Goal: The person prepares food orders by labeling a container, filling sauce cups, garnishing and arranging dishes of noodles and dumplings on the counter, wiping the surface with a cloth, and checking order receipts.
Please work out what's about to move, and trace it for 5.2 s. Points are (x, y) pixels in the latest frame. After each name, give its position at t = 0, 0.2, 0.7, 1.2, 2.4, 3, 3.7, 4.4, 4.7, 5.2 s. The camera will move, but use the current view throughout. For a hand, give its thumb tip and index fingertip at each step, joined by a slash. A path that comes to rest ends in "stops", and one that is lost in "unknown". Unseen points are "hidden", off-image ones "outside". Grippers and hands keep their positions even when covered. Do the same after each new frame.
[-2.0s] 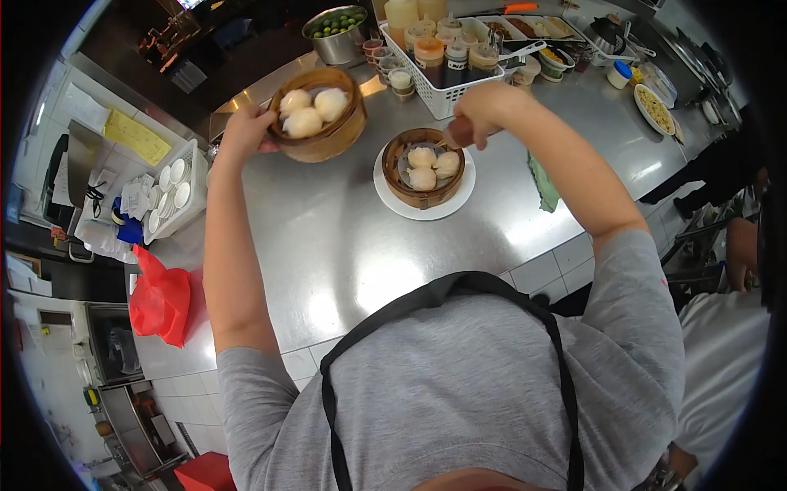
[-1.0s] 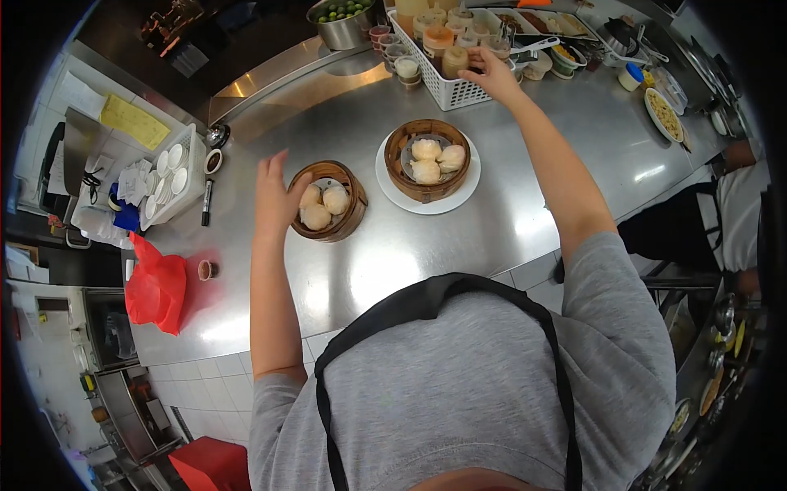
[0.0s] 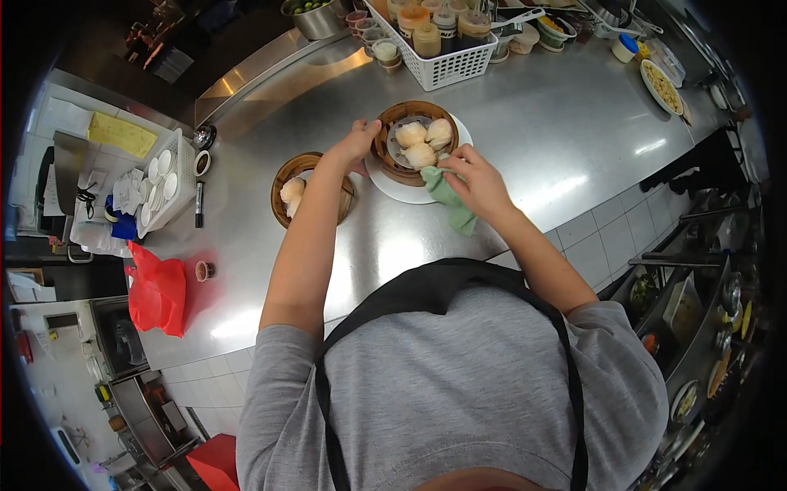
bamboo steamer with dumplings: (299, 189) (299, 189) (299, 189) (299, 189) (299, 189) (299, 189) (299, 189) (308, 193) (309, 194) (394, 130)
bamboo steamer with dumplings: (414, 142) (427, 143) (445, 137) (443, 136) (441, 136) (438, 140) (444, 153) stops
round white plate: (418, 166) (430, 167) (449, 165) stops
green cloth: (450, 200) (465, 197) (453, 205) (487, 195) (445, 198) (451, 213) (465, 102) (485, 107) (488, 113) (496, 112)
left hand: (383, 121)/(366, 122) (394, 132)/(373, 134) (420, 153)/(388, 156) (413, 143)/(372, 125) (416, 148)/(380, 120) (404, 139)/(381, 109) (276, 172)/(246, 163) (288, 218)/(275, 212) (278, 209)/(265, 204) (338, 131)/(329, 118)
right hand: (447, 178)/(444, 168) (467, 170)/(465, 163) (450, 175)/(449, 167) (489, 175)/(490, 167) (451, 188)/(443, 182) (452, 200)/(442, 197) (482, 98)/(460, 89) (508, 109)/(498, 109) (515, 124)/(505, 118) (515, 125)/(507, 119)

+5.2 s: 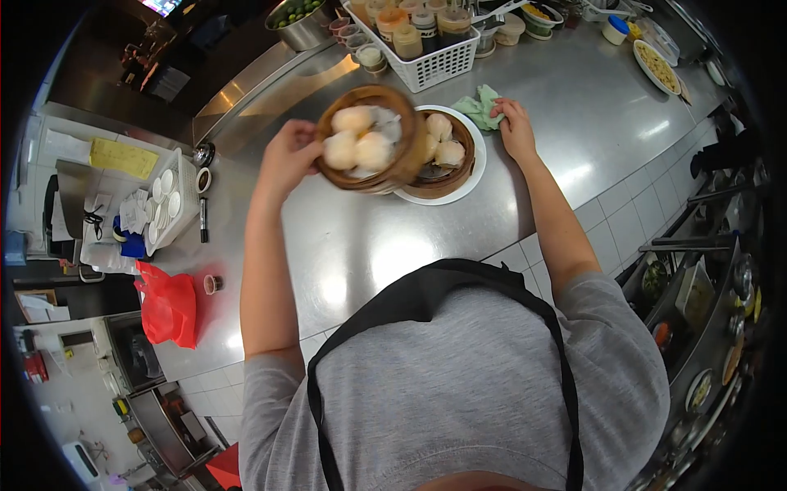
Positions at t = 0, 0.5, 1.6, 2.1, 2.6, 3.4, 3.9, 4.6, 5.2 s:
bamboo steamer with dumplings: (370, 139) (429, 136) (420, 115) (417, 113) (417, 113) (420, 115) (416, 106) (402, 94) (412, 114)
green cloth: (481, 108) (501, 136) (444, 151) (417, 188) (420, 183) (445, 182) (436, 188) (420, 200) (429, 202)
left hand: (322, 144)/(313, 131) (387, 131)/(374, 123) (389, 122)/(372, 120) (390, 154)/(357, 143) (394, 184)/(387, 169) (381, 102)/(376, 107) (372, 100)/(368, 109) (354, 88)/(352, 99) (372, 103)/(370, 99)
right hand: (505, 120)/(496, 114) (512, 129)/(508, 123) (451, 173)/(445, 165) (423, 194)/(413, 190) (455, 186)/(458, 175) (467, 182)/(458, 168) (461, 187)/(451, 179) (424, 186)/(414, 181) (448, 192)/(442, 183)

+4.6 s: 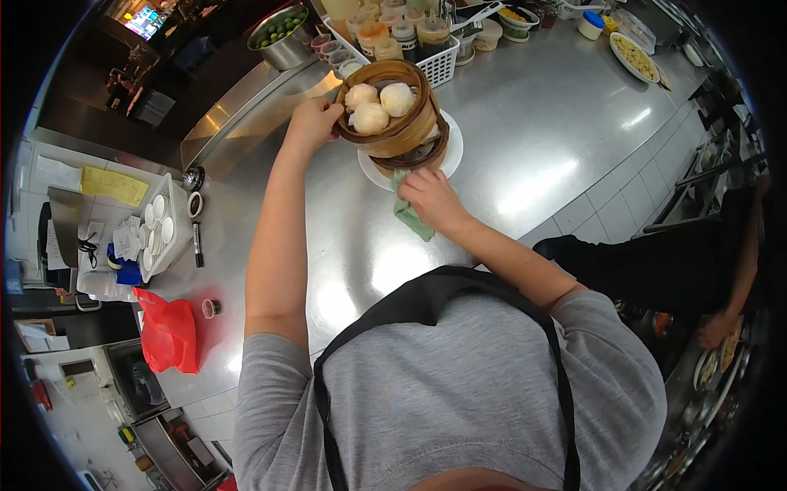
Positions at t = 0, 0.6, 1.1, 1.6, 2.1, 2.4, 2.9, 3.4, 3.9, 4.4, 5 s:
bamboo steamer with dumplings: (386, 108) (397, 126) (400, 124) (393, 126) (386, 128) (387, 129) (387, 128) (406, 123) (354, 133) (303, 142) (291, 155)
bamboo steamer with dumplings: (413, 152) (413, 152) (413, 152) (413, 152) (400, 165) (411, 166) (410, 165) (414, 163) (370, 169) (322, 173) (316, 179)
round white plate: (381, 178) (381, 178) (381, 178) (381, 178) (381, 178) (381, 178) (381, 178) (416, 183) (376, 188) (329, 192) (325, 199)
green cloth: (411, 211) (420, 212) (420, 214) (409, 213) (358, 124) (356, 163) (373, 179) (314, 211) (304, 243) (380, 239) (452, 127)
left hand: (339, 105)/(338, 116) (357, 119)/(356, 115) (360, 113)/(349, 101) (392, 207)/(387, 196) (347, 138)/(342, 123) (368, 183)/(360, 166) (370, 185)/(366, 169) (295, 211)/(290, 195) (302, 248)/(275, 239) (317, 230)/(301, 227) (290, 205)/(286, 207)
right hand: (414, 197)/(404, 193) (438, 201)/(431, 193) (432, 211)/(425, 205) (436, 164)/(437, 148) (429, 114)/(432, 103) (431, 115)/(435, 105) (432, 113)/(436, 102) (453, 142)/(454, 131) (405, 164)/(412, 143) (395, 240)/(382, 214) (470, 128)/(458, 122)

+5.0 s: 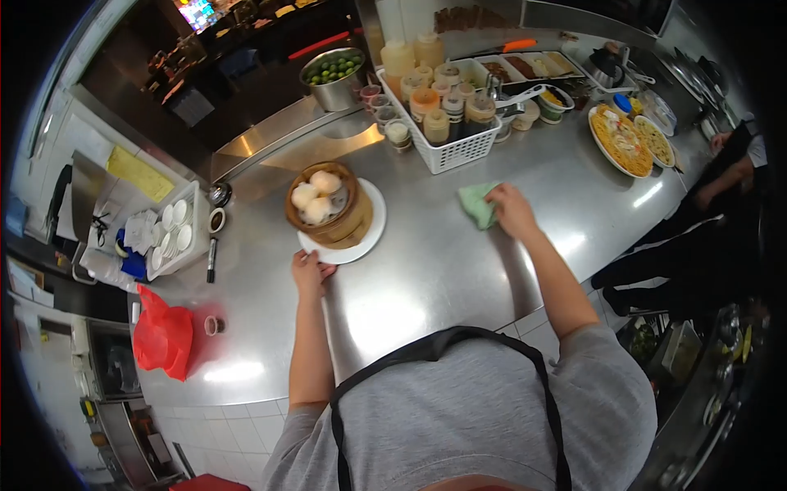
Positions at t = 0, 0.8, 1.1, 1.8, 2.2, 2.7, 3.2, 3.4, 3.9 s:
bamboo steamer with dumplings: (326, 201) (298, 203) (298, 203) (298, 203) (298, 203) (298, 203) (298, 203) (290, 190) (262, 168)
bamboo steamer with dumplings: (344, 230) (326, 223) (326, 223) (326, 223) (326, 223) (326, 223) (326, 223) (313, 217) (282, 185)
round white plate: (350, 250) (344, 229) (344, 229) (344, 229) (344, 229) (344, 229) (333, 243) (324, 232) (287, 202)
green cloth: (480, 204) (512, 178) stops
small wooden tongs: hidden hidden hidden hidden hidden (544, 87) (358, 199) (311, 151) (311, 151)
left hand: (316, 250)/(310, 249) (306, 252)/(287, 253) (302, 257)/(287, 259) (305, 255)/(293, 252) (304, 254)/(294, 255) (306, 253)/(297, 251) (322, 246)/(308, 254) (314, 238)/(303, 241) (355, 200)/(336, 204)
right hand: (497, 209)/(488, 202) (568, 20)/(564, 17) (565, 15)/(558, 11) (557, 12)/(558, 8) (562, 17)/(563, 15) (565, 96)/(559, 96) (369, 182)/(374, 187) (400, 181)/(402, 187) (629, 175)/(627, 178)

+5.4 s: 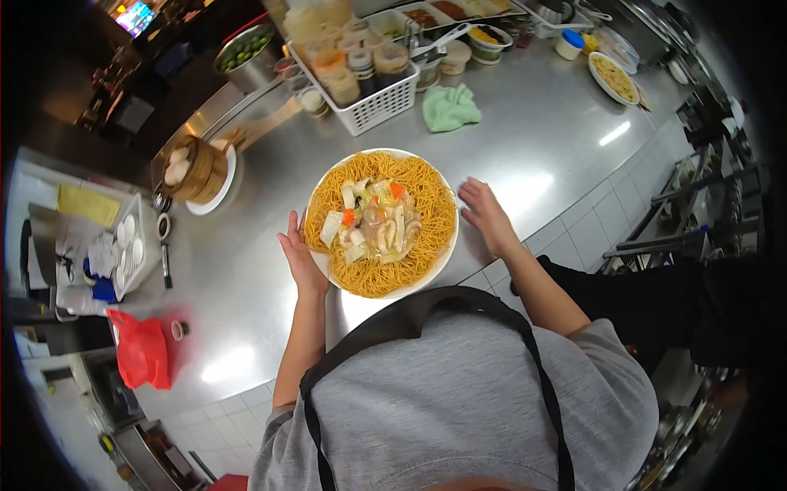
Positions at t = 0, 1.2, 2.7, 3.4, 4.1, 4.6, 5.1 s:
plate of crispy noodles with vegetables: (381, 223) (318, 215) stops
left hand: (279, 234)/(300, 210) (243, 253)/(236, 248) (249, 247)/(242, 246) stops
right hand: (484, 187)/(468, 184) (405, 9)/(404, 9) (306, 175)/(303, 180) (299, 199)/(291, 205) outside (349, 96)/(360, 70) (330, 95)/(341, 67)

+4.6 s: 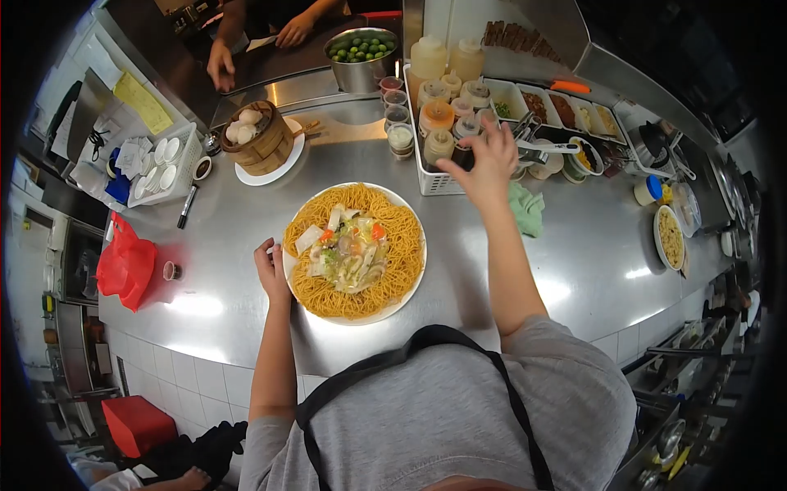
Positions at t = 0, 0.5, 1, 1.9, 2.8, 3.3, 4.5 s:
slim squeeze bottle of reddish-brown sauce: (438, 147) (438, 147) (381, 177) (349, 230) (443, 155) stops
wide squeeze bottle of dark sauce: (491, 150) (491, 150) (491, 150) (491, 150) (495, 143) (439, 235) (491, 134)
right hand: (443, 166)/(465, 147) (424, 151)/(448, 129) (369, 162)/(393, 121) (362, 251)/(354, 211) (471, 151)/(511, 142) (414, 238)/(420, 187) (463, 142)/(503, 105)

